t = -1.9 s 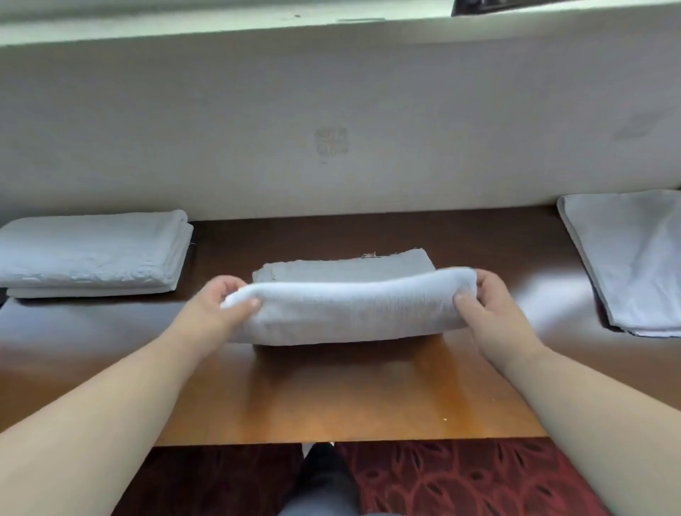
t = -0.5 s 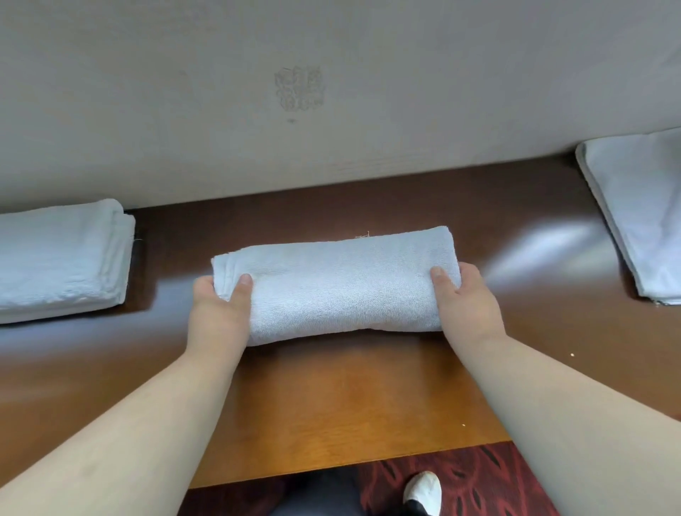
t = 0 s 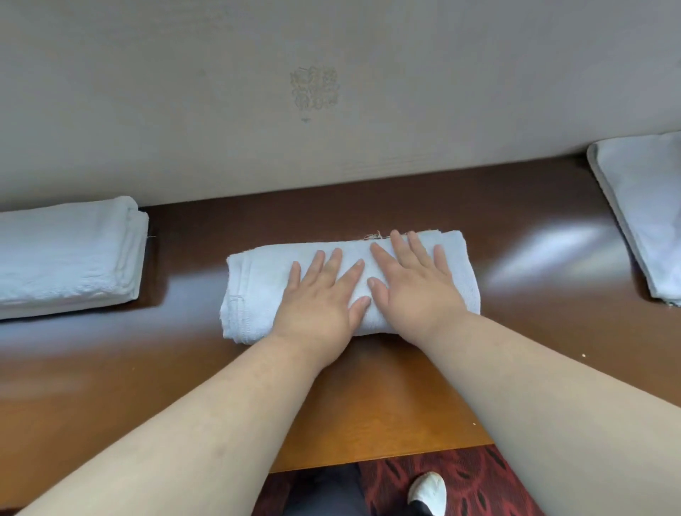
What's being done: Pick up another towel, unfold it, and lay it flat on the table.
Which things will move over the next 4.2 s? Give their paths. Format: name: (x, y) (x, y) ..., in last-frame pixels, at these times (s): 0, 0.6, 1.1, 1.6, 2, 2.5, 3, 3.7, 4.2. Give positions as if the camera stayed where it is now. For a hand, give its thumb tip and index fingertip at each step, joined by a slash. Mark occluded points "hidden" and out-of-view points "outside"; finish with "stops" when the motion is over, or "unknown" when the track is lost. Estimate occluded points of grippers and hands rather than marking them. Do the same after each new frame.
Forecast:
white terry towel: (351, 287) (352, 288) (368, 304) (360, 337) (164, 342) outside outside outside outside
left hand: (365, 293)/(361, 255) (282, 268)/(252, 240) (290, 280)/(285, 304) (225, 327)/(229, 340) outside outside outside outside outside
right hand: (370, 274)/(373, 238) (425, 261)/(438, 229) (460, 252)/(447, 283) (487, 261)/(464, 259) (324, 230)/(295, 256) (38, 176)/(65, 206) (67, 219)/(92, 224) (77, 212)/(129, 205) (5, 241)/(39, 197)

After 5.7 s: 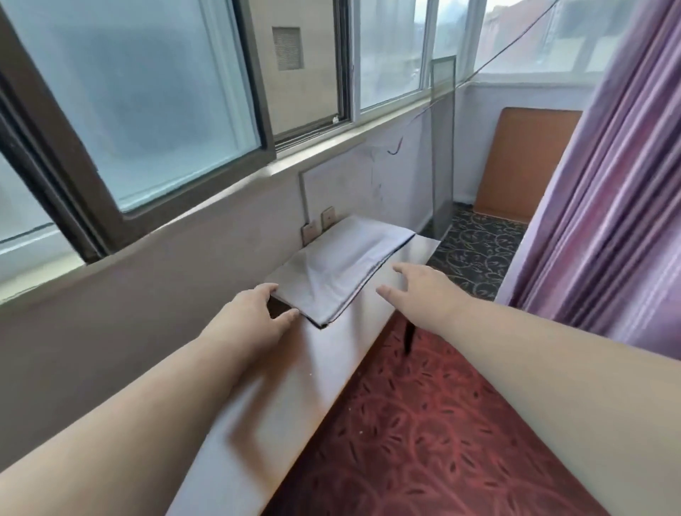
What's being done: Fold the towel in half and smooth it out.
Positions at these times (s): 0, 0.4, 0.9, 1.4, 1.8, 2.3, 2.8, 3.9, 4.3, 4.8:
white towel with frayed edges: (340, 266) (340, 266) (340, 266) (340, 266) (340, 266) (344, 277) (346, 271) (352, 240) (343, 206) (288, 263)
left hand: (296, 308)/(276, 281) (323, 277)/(305, 260) (320, 241)/(306, 231) (329, 234)/(314, 231) (322, 243)/(309, 241) (306, 248)/(298, 250) (309, 249)/(300, 243) (315, 220)/(316, 218) (317, 191)/(319, 183) (243, 255)/(239, 242)
right hand: (379, 285)/(395, 264) (384, 258)/(396, 235) (366, 226)/(374, 212) (349, 215)/(346, 207) (339, 225)/(333, 221) (327, 232)/(327, 235) (330, 231)/(326, 227) (358, 197)/(347, 200) (345, 170)/(330, 166) (296, 214)/(273, 209)

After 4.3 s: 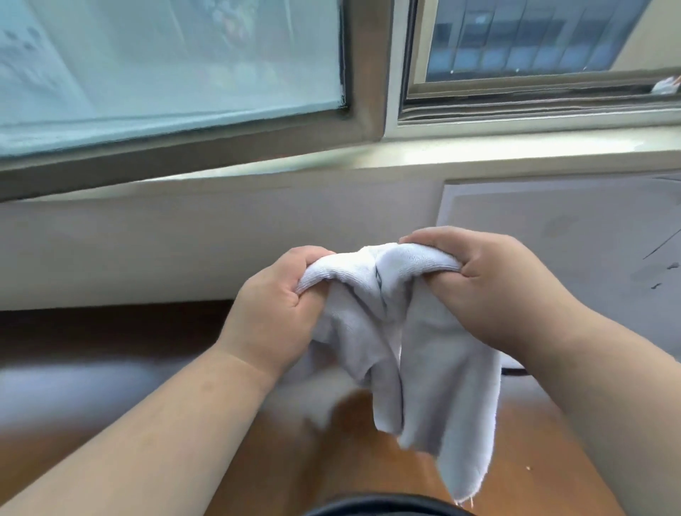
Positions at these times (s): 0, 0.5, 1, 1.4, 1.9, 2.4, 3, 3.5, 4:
white towel with frayed edges: (396, 330) outside outside outside outside outside outside (53, 426) (120, 422)
left hand: (323, 278)/(342, 264) outside outside outside outside outside/(18, 357) (55, 387)/(84, 364) (162, 325)/(169, 330) (222, 313)/(227, 315)
right hand: (434, 274)/(395, 242) outside outside outside outside outside (59, 366)/(67, 364) (148, 465)/(149, 487) (207, 460)/(204, 472)

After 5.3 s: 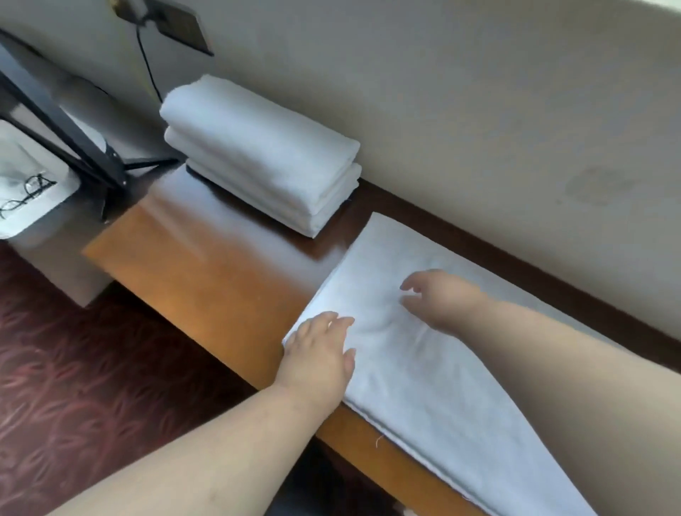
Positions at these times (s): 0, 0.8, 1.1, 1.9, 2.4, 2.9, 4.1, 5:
white towel with frayed edges: (452, 383) (400, 360) (485, 333) (540, 427) (629, 510) outside (487, 327) (404, 321)
left hand: (352, 344)/(348, 310) (311, 316)/(293, 327) (314, 325)/(320, 279) (563, 418)/(551, 408) outside outside (507, 202)/(509, 199) (395, 280)/(411, 246)
right hand: (400, 294)/(402, 285) (378, 216)/(383, 201) (379, 293)/(394, 263) outside outside outside (405, 385)/(419, 378) (467, 306)/(473, 283)

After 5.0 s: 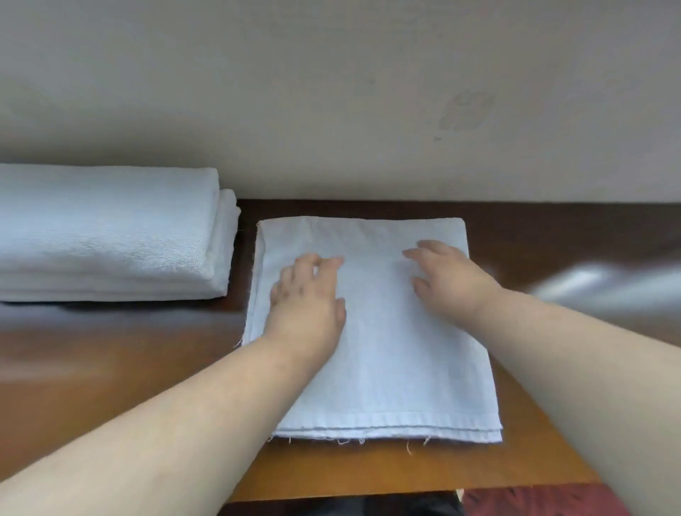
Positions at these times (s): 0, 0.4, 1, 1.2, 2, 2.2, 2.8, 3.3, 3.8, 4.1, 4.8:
white towel with frayed edges: (372, 330) (389, 321) (469, 365) (476, 377) (463, 374) (492, 390) (488, 325) (456, 292) (451, 291) (456, 296) (473, 316)
left hand: (340, 295)/(335, 251) (424, 389)/(391, 355) (430, 462)/(419, 402) (359, 479)/(378, 417) outside/(352, 471) (363, 479)/(369, 436) (355, 260)/(332, 232) (357, 234)/(332, 210) (446, 296)/(429, 253) (406, 278)/(390, 239) (371, 311)/(362, 326)
right hand: (415, 277)/(407, 249) (492, 309)/(486, 300) (538, 473)/(520, 402) (550, 499)/(535, 417) (574, 512)/(551, 473) (615, 495)/(578, 453) (594, 267)/(607, 246) (533, 243)/(539, 232) (454, 288)/(462, 246) (498, 276)/(519, 244) (550, 290)/(529, 298)

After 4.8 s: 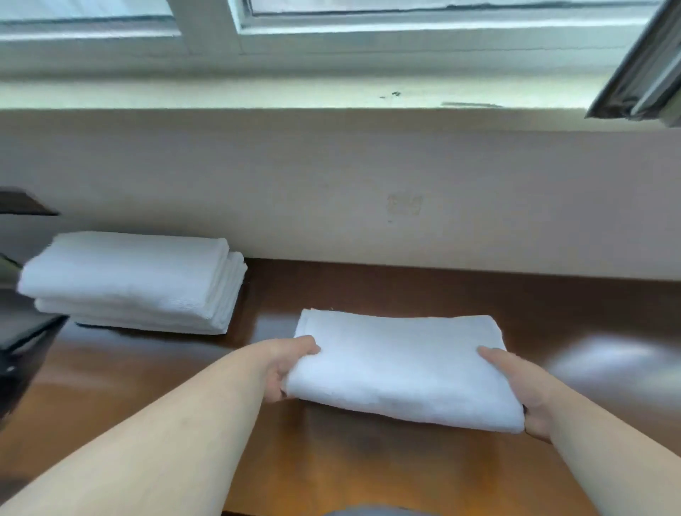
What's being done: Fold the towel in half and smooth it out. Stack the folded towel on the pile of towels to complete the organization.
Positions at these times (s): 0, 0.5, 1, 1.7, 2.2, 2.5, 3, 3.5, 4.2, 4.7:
white towel with frayed edges: (402, 367) (298, 313) (49, 240) (99, 251) (91, 254) (78, 250) (6, 284) hidden hidden hidden
left hand: (320, 354)/(317, 367) (181, 286)/(210, 303) outside (43, 213)/(48, 226) (86, 242)/(105, 219) (90, 232)/(101, 203) (91, 177)/(129, 118) unknown
right hand: (477, 351)/(467, 358) (391, 275)/(378, 252) (184, 217)/(180, 219) (189, 238)/(216, 243) (118, 250)/(162, 219) (109, 236)/(163, 212) (187, 171)/(275, 144) unknown

